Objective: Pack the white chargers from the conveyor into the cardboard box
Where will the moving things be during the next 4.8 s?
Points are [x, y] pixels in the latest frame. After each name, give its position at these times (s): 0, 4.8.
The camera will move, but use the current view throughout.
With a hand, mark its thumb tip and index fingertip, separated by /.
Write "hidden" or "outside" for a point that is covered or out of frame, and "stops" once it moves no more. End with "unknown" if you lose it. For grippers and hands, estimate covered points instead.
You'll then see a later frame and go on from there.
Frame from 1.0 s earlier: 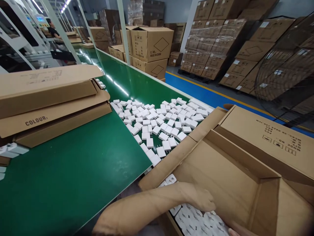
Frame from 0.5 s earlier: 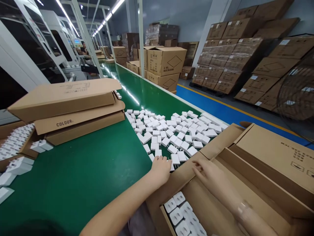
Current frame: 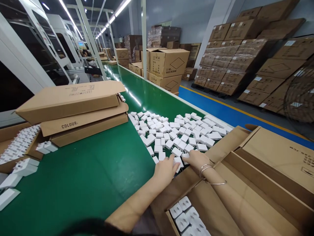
left hand: [179, 167]/[176, 162] [192, 202]/[194, 195]
right hand: [184, 159]/[189, 159] [214, 206]/[211, 196]

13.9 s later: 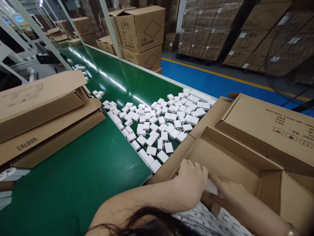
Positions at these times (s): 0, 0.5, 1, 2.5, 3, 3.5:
white charger: hidden hidden [168, 148] [196, 175] hidden hidden
white charger: hidden hidden hidden [188, 177] [181, 174] [181, 174]
left hand: [194, 193]/[197, 174] [207, 179]/[207, 180] [161, 161]/[166, 158] [180, 178]/[187, 174] [158, 160]/[166, 158] [154, 153]/[154, 149]

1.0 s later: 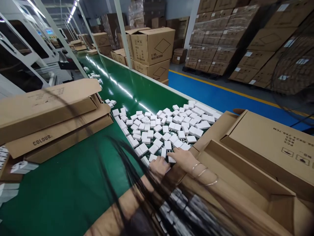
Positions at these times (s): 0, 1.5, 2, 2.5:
white charger: [172, 158] [199, 190] hidden hidden
white charger: hidden [190, 191] [184, 187] [184, 187]
left hand: [163, 171]/[169, 168] [182, 190]/[190, 188] [161, 169]/[169, 168] [157, 161]/[158, 157]
right hand: [171, 160]/[170, 158] [198, 194]/[196, 188] [193, 175]/[189, 177] [173, 152]/[176, 152]

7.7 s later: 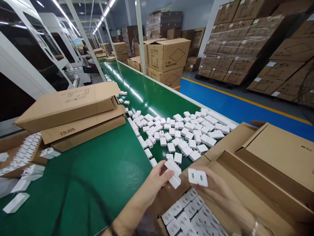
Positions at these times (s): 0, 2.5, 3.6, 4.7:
white charger: hidden hidden [178, 188] [188, 191]
white charger: hidden hidden [180, 158] [222, 215]
right hand: [192, 183]/[189, 174] [230, 200]/[224, 199] [183, 167]/[184, 170] [218, 200]/[210, 195]

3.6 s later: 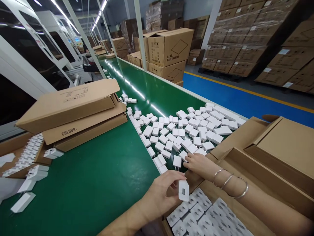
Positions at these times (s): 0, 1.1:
white charger: [184, 190] [194, 193]
white charger: [184, 156] [232, 219]
left hand: [182, 197]/[187, 184] [193, 205]/[199, 182]
right hand: [187, 165]/[188, 169] [227, 203]/[219, 197]

